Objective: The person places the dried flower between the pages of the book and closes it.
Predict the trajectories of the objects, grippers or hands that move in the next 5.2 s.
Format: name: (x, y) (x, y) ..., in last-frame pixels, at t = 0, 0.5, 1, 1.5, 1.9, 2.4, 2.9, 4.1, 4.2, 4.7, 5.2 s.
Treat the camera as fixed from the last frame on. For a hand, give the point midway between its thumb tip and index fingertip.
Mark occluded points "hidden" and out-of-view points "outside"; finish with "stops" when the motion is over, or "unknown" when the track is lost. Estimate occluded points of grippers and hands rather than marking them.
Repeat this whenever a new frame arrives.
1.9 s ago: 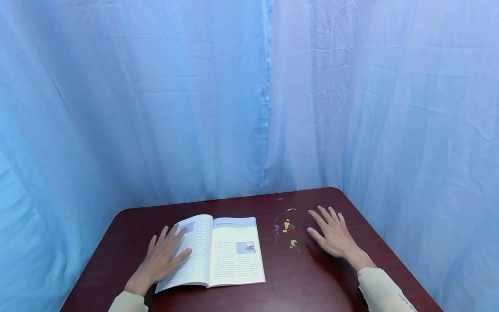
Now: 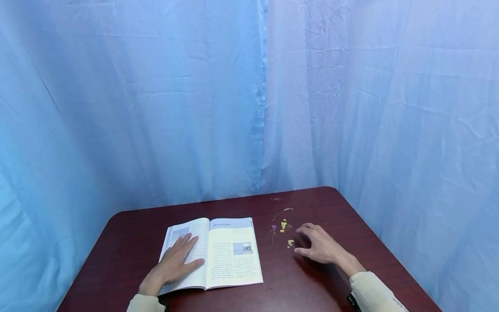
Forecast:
pale yellow dried flower: (291, 244) (291, 244) (291, 244) (290, 243) (289, 245) (289, 245) (288, 244) (289, 241) (289, 241) (282, 234) (266, 232)
right hand: (299, 239) (297, 248) (297, 246) (299, 245) (300, 244) (300, 246) (299, 244) (303, 239) (302, 239) (292, 234) (276, 233)

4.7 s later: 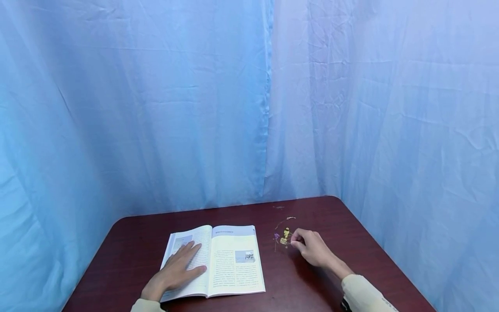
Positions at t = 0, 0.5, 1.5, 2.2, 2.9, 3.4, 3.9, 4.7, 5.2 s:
pale yellow dried flower: (285, 242) (269, 240) (231, 243) (221, 249) stops
right hand: (295, 242) (278, 241) (243, 242) (233, 247) (236, 247) (242, 243) (247, 235) (246, 234) unknown

